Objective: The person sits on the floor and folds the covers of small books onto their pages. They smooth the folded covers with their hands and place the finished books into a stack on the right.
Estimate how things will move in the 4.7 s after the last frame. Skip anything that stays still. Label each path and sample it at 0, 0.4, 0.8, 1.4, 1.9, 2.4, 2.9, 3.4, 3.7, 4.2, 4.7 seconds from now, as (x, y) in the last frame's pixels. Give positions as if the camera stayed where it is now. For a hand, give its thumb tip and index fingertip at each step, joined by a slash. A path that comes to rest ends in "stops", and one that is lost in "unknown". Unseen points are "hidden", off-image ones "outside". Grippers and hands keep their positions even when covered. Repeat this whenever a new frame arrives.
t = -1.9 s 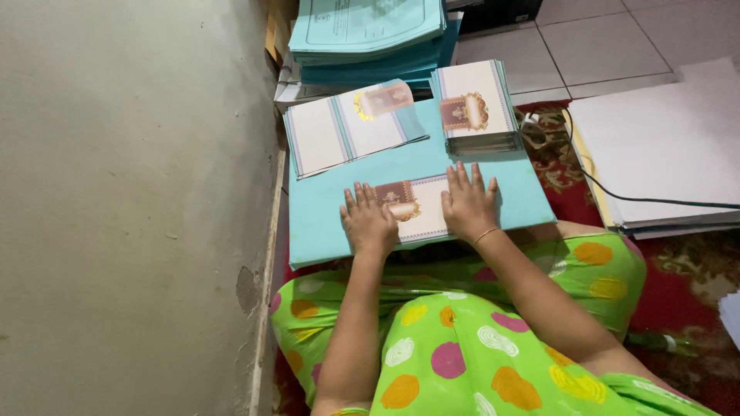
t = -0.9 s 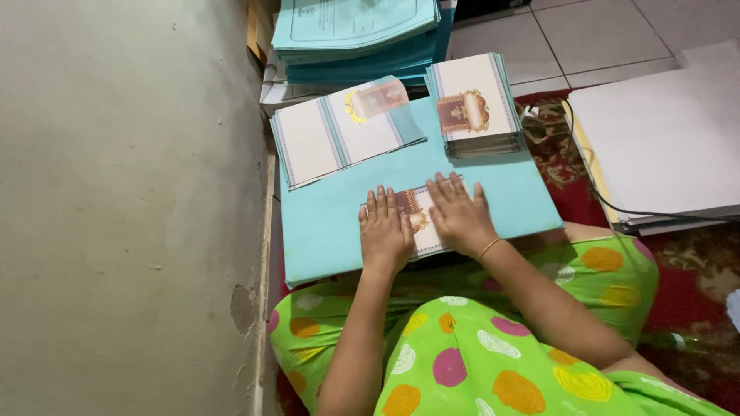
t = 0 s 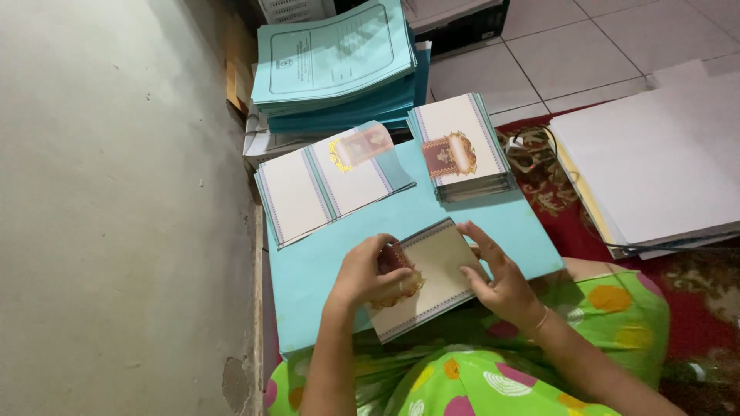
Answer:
cream booklet with maroon and gold emblem: (419, 278) (441, 181) (456, 109) (451, 137) stops
cream and teal booklet cover with maroon flap: (327, 183) (327, 183) (327, 183) (327, 183) (321, 177) (358, 240) (372, 270) (375, 267) stops
left hand: (411, 276)/(394, 243) (401, 202)/(401, 183) (442, 149)/(418, 127) (429, 162)/(409, 137) (305, 223)/(257, 223) (341, 300)/(298, 281) (395, 263)/(365, 244) stops
right hand: (464, 272)/(466, 220) (499, 207)/(518, 167) (482, 153)/(506, 126) (477, 162)/(500, 132) (370, 206)/(360, 177) (420, 290)/(412, 266) (442, 332)/(431, 301) (391, 249)/(404, 212) (424, 307)/(434, 261) (423, 303)/(430, 258) (393, 240)/(402, 208)

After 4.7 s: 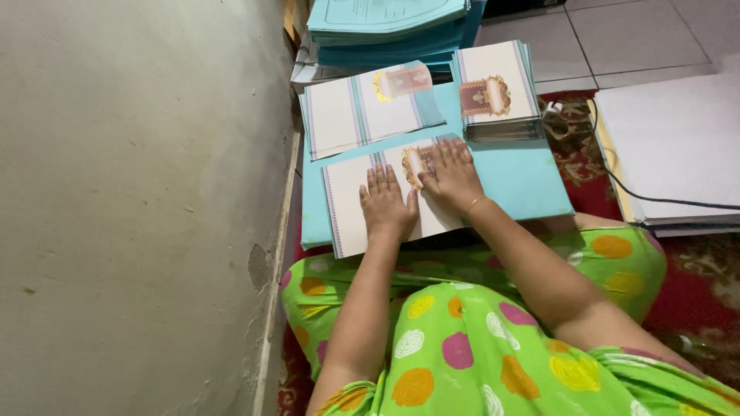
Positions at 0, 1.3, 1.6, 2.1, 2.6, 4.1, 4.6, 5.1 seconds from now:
left hand: (415, 190)/(390, 169) (433, 268)/(442, 221) (401, 179)/(381, 157) (420, 216)/(418, 181) (433, 215)/(412, 190) (412, 175)/(387, 157) stops
right hand: (417, 172)/(431, 147) (430, 171)/(435, 147) (431, 172)/(435, 147) (431, 169)/(436, 146) (431, 169)/(436, 146) (422, 156)/(435, 132) (419, 163)/(433, 139) (424, 189)/(439, 162)

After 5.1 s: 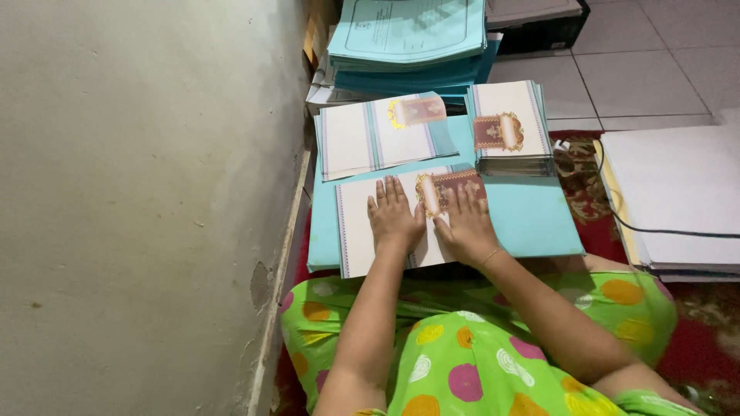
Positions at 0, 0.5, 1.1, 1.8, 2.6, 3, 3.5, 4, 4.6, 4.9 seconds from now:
left hand: (423, 204)/(397, 183) (421, 203)/(397, 182) (422, 203)/(397, 182) (424, 202)/(399, 182) (425, 201)/(402, 179) (463, 253)/(433, 221) (466, 269)/(437, 232) (457, 247)/(424, 216) (462, 259)/(433, 227) (415, 200)/(389, 181)
right hand: (433, 217)/(448, 191) (445, 249)/(458, 220) (445, 254)/(460, 223) (444, 242)/(458, 212) (432, 189)/(442, 166) stops

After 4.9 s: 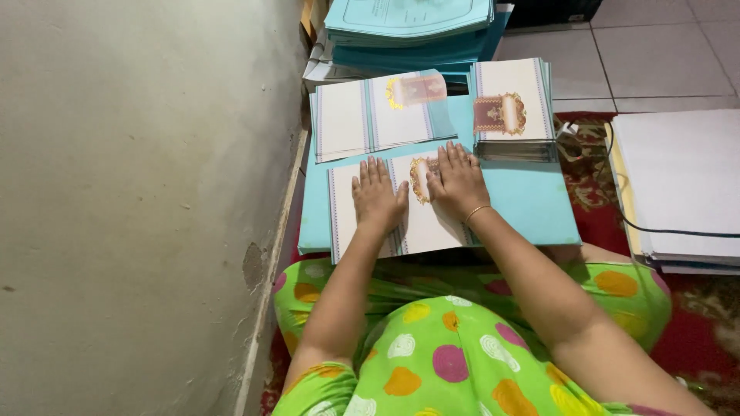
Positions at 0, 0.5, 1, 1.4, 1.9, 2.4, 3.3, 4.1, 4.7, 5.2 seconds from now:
cream and teal booklet cover with maroon flap: (402, 206) (400, 206) (398, 206) (396, 197) (451, 180) (430, 193) stops
left hand: (406, 183)/(381, 163) (405, 183)/(380, 163) (374, 230)/(358, 207) (359, 250)/(342, 217) (470, 245)/(448, 191) (390, 184)/(370, 162) (427, 191)/(410, 165) (438, 229)/(418, 196) stops
right hand: (427, 174)/(439, 150) (435, 172)/(442, 144) (443, 170)/(438, 166) (449, 162)/(439, 160) (469, 152)/(456, 149) (418, 191)/(413, 175) (435, 178)/(432, 157) stops

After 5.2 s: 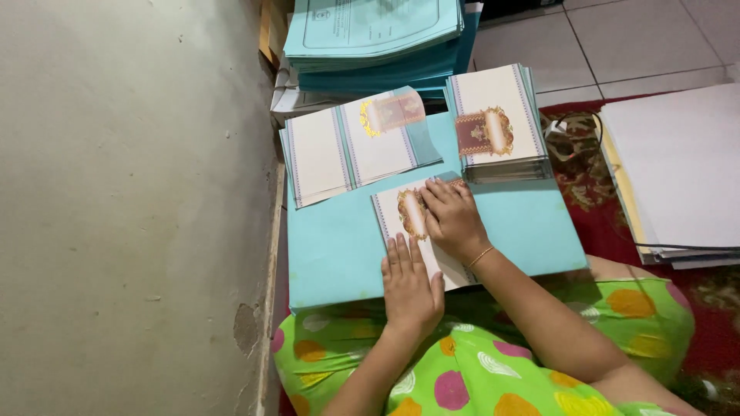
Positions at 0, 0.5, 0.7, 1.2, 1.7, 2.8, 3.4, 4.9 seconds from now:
cream and teal booklet cover with maroon flap: (424, 236) (428, 235) (426, 238) (424, 239) (418, 226) (440, 243) stops
left hand: (442, 275)/(413, 240) (444, 267)/(416, 236) (428, 238)/(401, 208) (459, 296)/(454, 257) (419, 284)/(391, 259) (448, 255)/(410, 218) (445, 260)/(407, 222) (452, 244)/(409, 204)
right hand: (426, 211)/(419, 191) (428, 212)/(421, 191) (427, 213)/(420, 192) (437, 206)/(425, 190) (462, 230)/(458, 198) (433, 246)/(419, 224) stops

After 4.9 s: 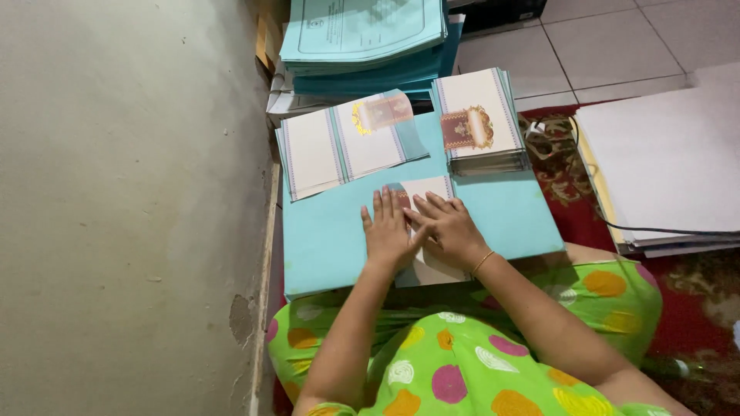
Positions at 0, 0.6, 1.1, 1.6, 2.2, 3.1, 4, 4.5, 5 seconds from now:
cream and teal booklet cover with maroon flap: (425, 231) (426, 231) (425, 230) (421, 228) (408, 220) stops
left hand: (436, 227)/(396, 193) (435, 219)/(393, 189) (448, 275)/(407, 227) (446, 247)/(410, 211) (408, 217)/(383, 195) stops
right hand: (419, 236)/(405, 216) (419, 236)/(407, 217) (420, 233)/(406, 211) (421, 222)/(408, 190) (429, 265)/(437, 229) (405, 192)/(415, 163) (429, 252)/(435, 219) (421, 234)/(430, 203) (410, 204)/(420, 174)

